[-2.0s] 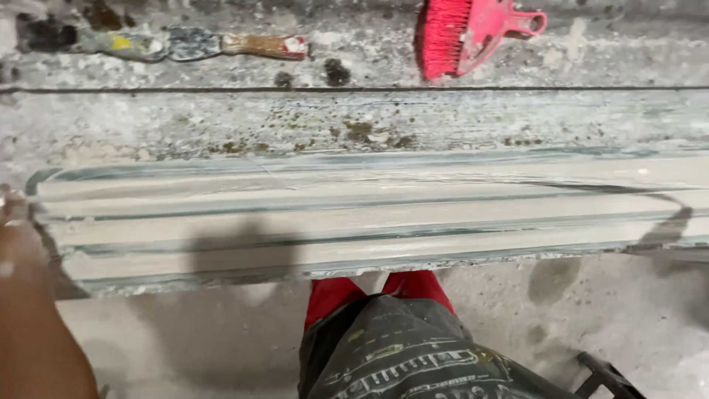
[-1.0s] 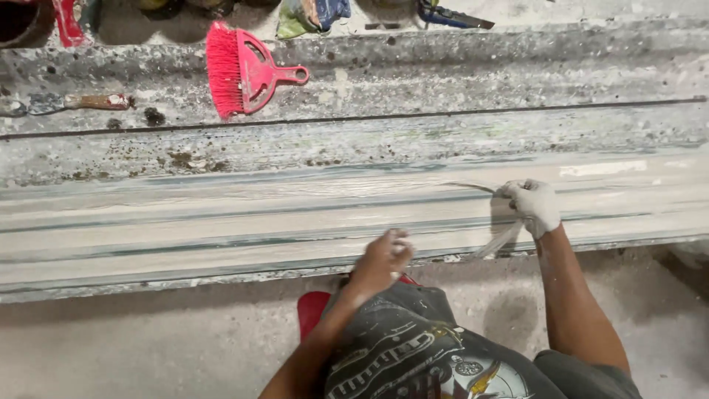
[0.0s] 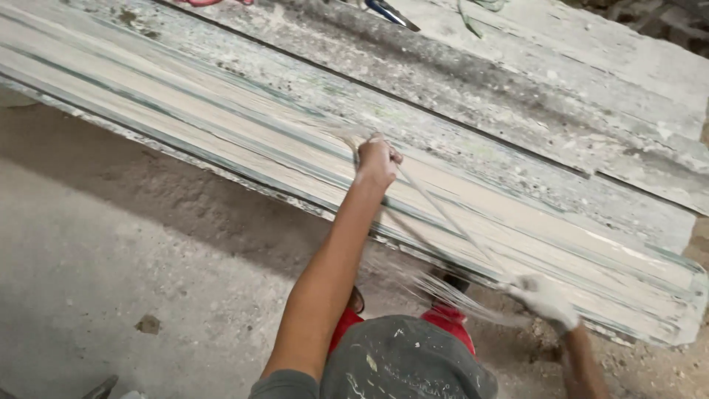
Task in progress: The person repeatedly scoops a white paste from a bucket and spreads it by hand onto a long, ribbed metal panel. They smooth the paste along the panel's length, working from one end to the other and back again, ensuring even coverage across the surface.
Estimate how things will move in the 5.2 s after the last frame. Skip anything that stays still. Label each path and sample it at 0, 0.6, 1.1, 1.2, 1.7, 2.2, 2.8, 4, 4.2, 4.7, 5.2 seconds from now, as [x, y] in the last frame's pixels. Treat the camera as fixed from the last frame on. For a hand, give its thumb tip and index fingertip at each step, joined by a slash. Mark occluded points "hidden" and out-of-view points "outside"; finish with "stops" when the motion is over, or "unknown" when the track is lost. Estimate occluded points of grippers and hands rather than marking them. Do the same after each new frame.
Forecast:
bundle of white fiber strands: [445, 219] [552, 264] [544, 258] [548, 260] [524, 257] [555, 272] [566, 278] [388, 225] stops
left hand: [382, 131]/[383, 141] [420, 211]/[417, 213] [467, 234]/[453, 207] [473, 236]/[463, 208] [591, 307]/[574, 270] [625, 328]/[608, 286] [629, 324]/[622, 297] [589, 283]/[579, 278] [582, 281]/[572, 275] [526, 261]/[513, 258] [561, 271]/[576, 265]
right hand: [502, 287]/[513, 298] [691, 312]/[664, 297] [641, 297]/[633, 297] [644, 302]/[644, 305] [664, 321]/[667, 320] [652, 322]/[656, 324] [674, 329]/[675, 329] [614, 287]/[632, 292] [644, 294]/[645, 293] [595, 301]/[611, 282] [590, 299]/[610, 281]

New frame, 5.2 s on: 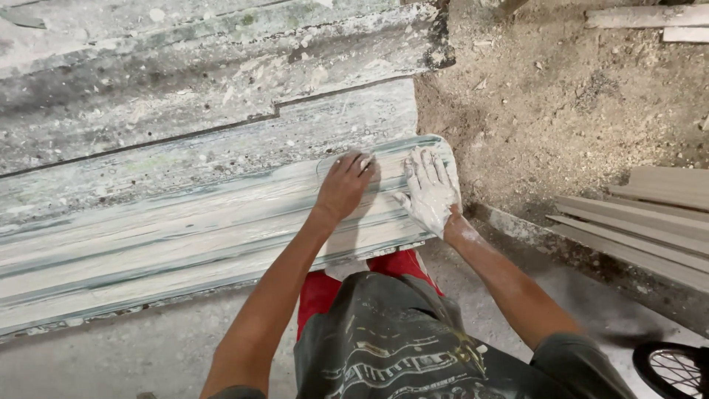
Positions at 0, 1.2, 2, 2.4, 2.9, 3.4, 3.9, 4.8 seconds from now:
left hand: [362, 180]/[371, 164] [212, 227]/[205, 201] [96, 247]/[79, 217] outside outside outside outside outside
right hand: [395, 193]/[410, 158] [234, 219]/[261, 182] [106, 233]/[136, 197] outside outside outside outside outside

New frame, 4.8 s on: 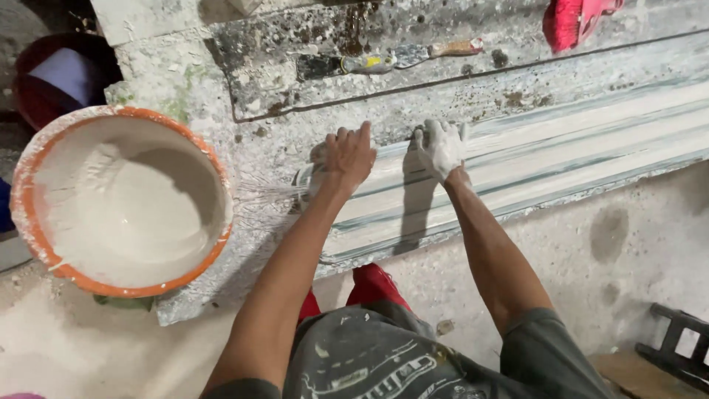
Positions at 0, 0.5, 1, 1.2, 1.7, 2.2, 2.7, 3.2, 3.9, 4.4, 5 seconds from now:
left hand: [372, 153]/[363, 125] [300, 193]/[312, 184] [301, 202]/[292, 186] [299, 194]/[291, 186] [240, 298]/[231, 286] [139, 367]/[131, 355] [113, 370]/[109, 359] [184, 367]/[176, 355] [212, 365]/[203, 353] [192, 367]/[181, 356] outside
right hand: [418, 135]/[429, 130] [358, 180]/[384, 159] [322, 212]/[327, 182] [307, 219]/[317, 186] [302, 197]/[298, 183] [210, 227]/[212, 199] [210, 270]/[223, 271] [367, 211]/[367, 208] [388, 233]/[384, 216] [370, 149]/[379, 160] [353, 168]/[360, 160]

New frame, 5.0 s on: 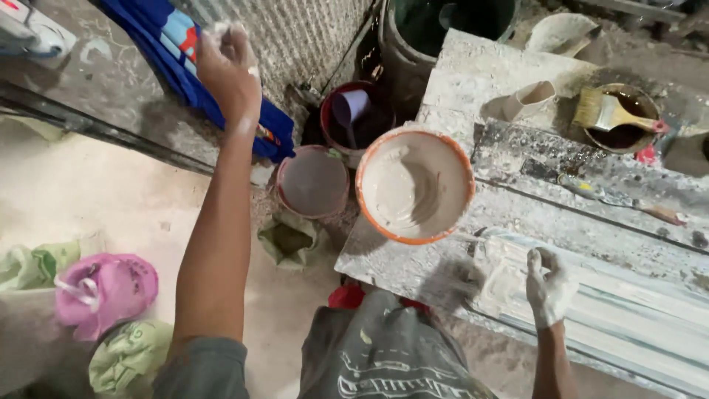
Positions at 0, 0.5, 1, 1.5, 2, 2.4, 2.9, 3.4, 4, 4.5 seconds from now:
yellow-green string loop: hidden hidden hidden hidden [287, 133] [264, 231] [266, 227] [271, 228] [280, 222] [378, 232]
left hand: [240, 36]/[231, 37] outside outside outside [285, 140]/[297, 145] [275, 234]/[290, 243] [279, 229]/[291, 234] [283, 231]/[296, 237] [285, 221]/[298, 231] [365, 251]/[371, 259]
right hand: [532, 255]/[537, 254] [509, 270]/[513, 270] [505, 266]/[506, 266] [514, 263]/[516, 260] [365, 106]/[372, 98] [272, 3]/outside [240, 6]/outside [251, 3]/outside [295, 9]/[291, 22] [469, 212]/[467, 216]

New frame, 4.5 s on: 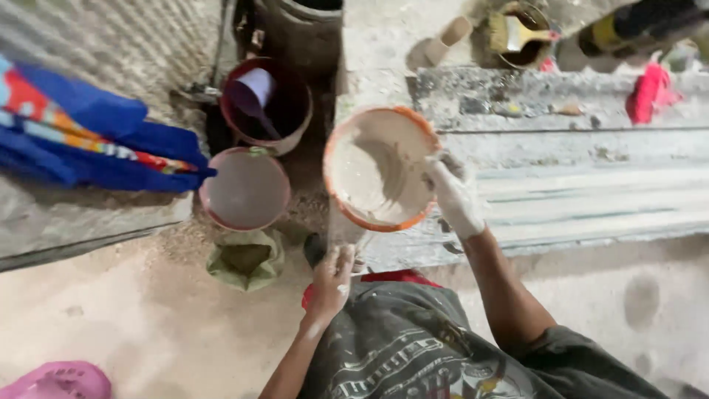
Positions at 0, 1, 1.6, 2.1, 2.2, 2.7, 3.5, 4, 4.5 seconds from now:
yellow-green string loop: [346, 222] [472, 156] [466, 155] stops
yellow-green string loop: hidden hidden [522, 177] [568, 199] stops
yellow-green string loop: hidden hidden [532, 183] [501, 234] [490, 217] [446, 196] [482, 196] stops
left hand: [350, 251]/[358, 253] [492, 167]/[479, 172] [526, 191]/[525, 194] [504, 244]/[504, 242] [495, 226]/[490, 219] [450, 202]/[438, 194] [487, 198]/[467, 197] stops
right hand: [425, 167]/[426, 172] [546, 186]/[538, 193] [559, 180]/[546, 161] [503, 236]/[501, 233] [494, 223]/[486, 217] [463, 209]/[454, 202] [503, 195]/[503, 196] [514, 197]/[517, 195] [512, 218]/[511, 196]

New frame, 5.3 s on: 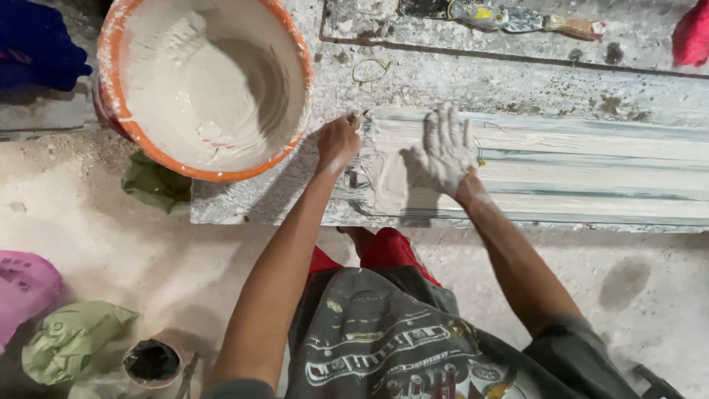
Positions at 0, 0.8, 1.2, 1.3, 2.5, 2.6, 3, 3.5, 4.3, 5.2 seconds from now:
yellow-green string loop: [475, 150] [475, 150] hidden hidden [345, 158] [342, 152] [336, 152] [383, 161] [371, 155] [362, 154]
left hand: [358, 117]/[352, 124] [448, 130]/[446, 117] [509, 90]/[522, 83] [497, 75]/[504, 70] [344, 170]/[339, 161] [338, 166]/[331, 155] [323, 161]/[319, 154] [380, 161]/[353, 154] [371, 155]/[356, 158] [356, 157]/[353, 153]
right hand: [409, 142]/[430, 106] [593, 128]/[563, 140] [539, 180]/[513, 185] [526, 188]/[501, 195] [357, 156]/[355, 153] [351, 154]/[350, 152] [351, 155]/[354, 152] [405, 158]/[416, 161] [391, 162]/[413, 133] [430, 124]/[433, 131]

